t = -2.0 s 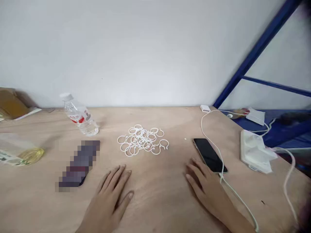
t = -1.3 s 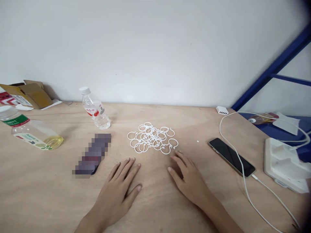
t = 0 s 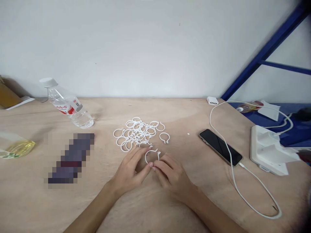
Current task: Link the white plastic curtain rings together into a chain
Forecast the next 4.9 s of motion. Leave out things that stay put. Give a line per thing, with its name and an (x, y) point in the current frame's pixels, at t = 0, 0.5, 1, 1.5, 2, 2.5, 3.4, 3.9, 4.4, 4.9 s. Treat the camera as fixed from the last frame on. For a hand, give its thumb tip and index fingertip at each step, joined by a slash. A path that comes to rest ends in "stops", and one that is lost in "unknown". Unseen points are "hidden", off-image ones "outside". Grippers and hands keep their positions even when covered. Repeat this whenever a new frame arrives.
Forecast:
white plastic curtain ring: (152, 157) (151, 161) (148, 166) (143, 182) stops
white plastic curtain ring: hidden (144, 146) (144, 146) (145, 147) (152, 158) (155, 154) (146, 170) (145, 177) (152, 193) (152, 193)
white plastic curtain ring: hidden hidden hidden hidden hidden hidden (142, 147) (142, 147) (143, 150) (152, 160)
left hand: (150, 161)/(151, 148) (155, 171)/(155, 154) (151, 170)/(156, 160) (143, 155)/(147, 148) (148, 164)/(153, 162) (143, 154)/(145, 147) (151, 176)/(153, 163) (145, 158)/(150, 151) (142, 156)/(146, 155) (153, 172)/(153, 152)
right hand: (157, 166)/(153, 169) (159, 171)/(152, 167) (158, 161)/(155, 163) (154, 173)/(150, 179) (159, 156)/(155, 155) (163, 153)/(160, 151) (156, 167)/(152, 163) (155, 172)/(151, 174) (160, 157)/(156, 157) (159, 158)/(155, 154)

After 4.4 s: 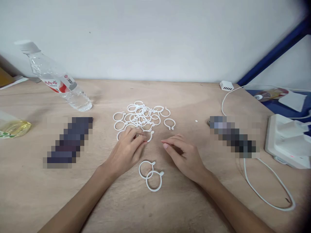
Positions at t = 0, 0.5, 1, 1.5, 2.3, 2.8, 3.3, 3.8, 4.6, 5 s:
white plastic curtain ring: (146, 136) (156, 146) (154, 151) (152, 157) (148, 168) stops
white plastic curtain ring: hidden hidden hidden hidden hidden (132, 128) (130, 119) (144, 131) (146, 129) (143, 131)
left hand: (145, 142)/(149, 141) (156, 159)/(157, 138) (156, 159)/(157, 143) (152, 153)/(154, 143) (142, 137)/(143, 136) (131, 127)/(133, 127) (127, 122)/(128, 124) (141, 133)/(142, 136) (141, 133)/(143, 134) (138, 132)/(139, 135)
right hand: (165, 144)/(160, 143) (165, 145)/(160, 140) (163, 150)/(159, 146) (160, 154)/(155, 154) (160, 151)/(156, 152) (162, 149)/(157, 148) (162, 147)/(157, 147) (158, 156)/(150, 143) (152, 151)/(143, 138) (150, 135)/(150, 129)

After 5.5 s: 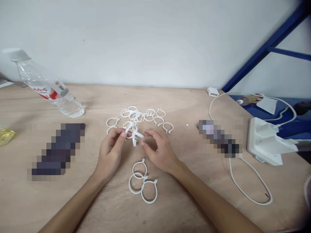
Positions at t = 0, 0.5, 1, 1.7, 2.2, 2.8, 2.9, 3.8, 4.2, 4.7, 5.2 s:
white plastic curtain ring: (129, 128) (134, 133) (139, 139) (137, 143) (136, 150) (145, 176) stops
white plastic curtain ring: (138, 135) (142, 135) (157, 123) (153, 133) (153, 133) (155, 135) (150, 136) (139, 151) (145, 159) stops
white plastic curtain ring: hidden hidden (154, 126) (147, 128) (147, 128) (147, 128) (147, 128) (147, 128) (152, 129) (140, 141) (134, 149)
left hand: (126, 132)/(127, 134) (131, 135)/(132, 140) (134, 139)/(135, 145) (143, 150)/(140, 133) (146, 154)/(141, 150) (146, 156)/(146, 145) (143, 148)/(143, 142) (145, 154)/(146, 144) (144, 157)/(146, 145) (142, 150)/(140, 132) (140, 153)/(140, 139)
right hand: (143, 143)/(143, 133) (146, 138)/(143, 140) (159, 126)/(158, 121) (146, 141)/(145, 140) (145, 145)/(143, 148) (154, 139)/(154, 142) (152, 140)/(152, 143) (147, 143)/(143, 147) (153, 136)/(152, 127) (144, 144)/(143, 148) (145, 146)/(143, 140)

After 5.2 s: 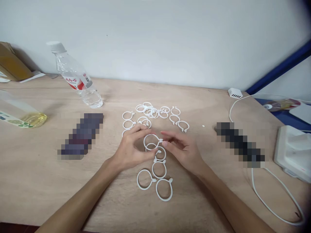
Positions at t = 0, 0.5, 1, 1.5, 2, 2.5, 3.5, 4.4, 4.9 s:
white plastic curtain ring: (152, 142) (152, 145) (152, 149) (152, 149) (152, 149) (152, 149) hidden hidden hidden
white plastic curtain ring: (137, 130) (137, 131) (137, 131) (153, 136) (156, 140) (152, 145) (157, 166) stops
white plastic curtain ring: (128, 134) (128, 134) (128, 134) (128, 134) (128, 134) (128, 134) (153, 138) (153, 145) (139, 166)
left hand: (156, 148)/(157, 134) (158, 150)/(157, 138) (139, 134)/(141, 134) (152, 143)/(156, 143) (157, 147)/(161, 133) (157, 147)/(157, 135) (153, 144)/(156, 136) (160, 150)/(160, 140) (149, 135)/(153, 130)
right hand: (162, 142)/(159, 135) (163, 143)/(159, 145) (165, 140)/(161, 142) (162, 144)/(158, 137) (164, 140)/(159, 138) (162, 142)/(158, 144) (161, 139)/(156, 136) (162, 140)/(159, 143) (160, 146)/(156, 146)

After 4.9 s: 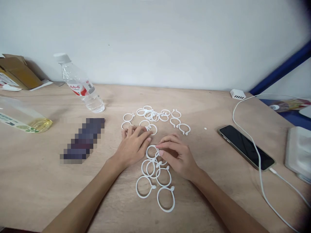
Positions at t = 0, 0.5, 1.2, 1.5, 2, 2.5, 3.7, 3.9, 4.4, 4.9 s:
white plastic curtain ring: (152, 129) (142, 138) (147, 149) hidden hidden hidden hidden hidden hidden hidden
white plastic curtain ring: (144, 124) (144, 124) (144, 124) (149, 131) (152, 140) (153, 145) (155, 144) (154, 144) hidden hidden
white plastic curtain ring: (126, 126) (126, 126) (126, 126) (126, 126) (126, 126) (126, 126) hidden hidden (158, 138) (156, 142)
left hand: (149, 138)/(153, 133) (148, 139)/(147, 139) (147, 134)/(151, 127) (148, 134)/(149, 134) (157, 145)/(156, 133) (160, 150)/(158, 138) (137, 128)/(136, 119) (135, 128)/(135, 123) (157, 144)/(157, 138) (158, 147)/(159, 138)
right hand: (160, 149)/(155, 149) (161, 145)/(157, 145) (164, 141)/(160, 140) (164, 139)/(161, 138) (163, 140)/(157, 140) (162, 141)/(157, 142) (164, 140)/(160, 141) (164, 140)/(160, 140) (162, 141)/(160, 134) (162, 141)/(160, 142)

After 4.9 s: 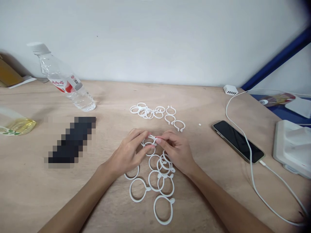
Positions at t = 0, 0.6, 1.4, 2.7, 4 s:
white plastic curtain ring: (179, 125) (174, 125) (150, 142) hidden hidden
white plastic curtain ring: (170, 119) (170, 119) (170, 119) (147, 138) hidden
white plastic curtain ring: (171, 111) (171, 111) (171, 111) (171, 111) (150, 125)
left hand: (152, 146)/(153, 136) (148, 137)/(151, 138) (154, 149)/(154, 136) (152, 146)/(152, 131) (144, 136)/(149, 131)
right hand: (156, 139)/(154, 141) (176, 129)/(174, 130) (159, 140)/(156, 140) (155, 142)/(152, 133) (156, 134)/(151, 135)

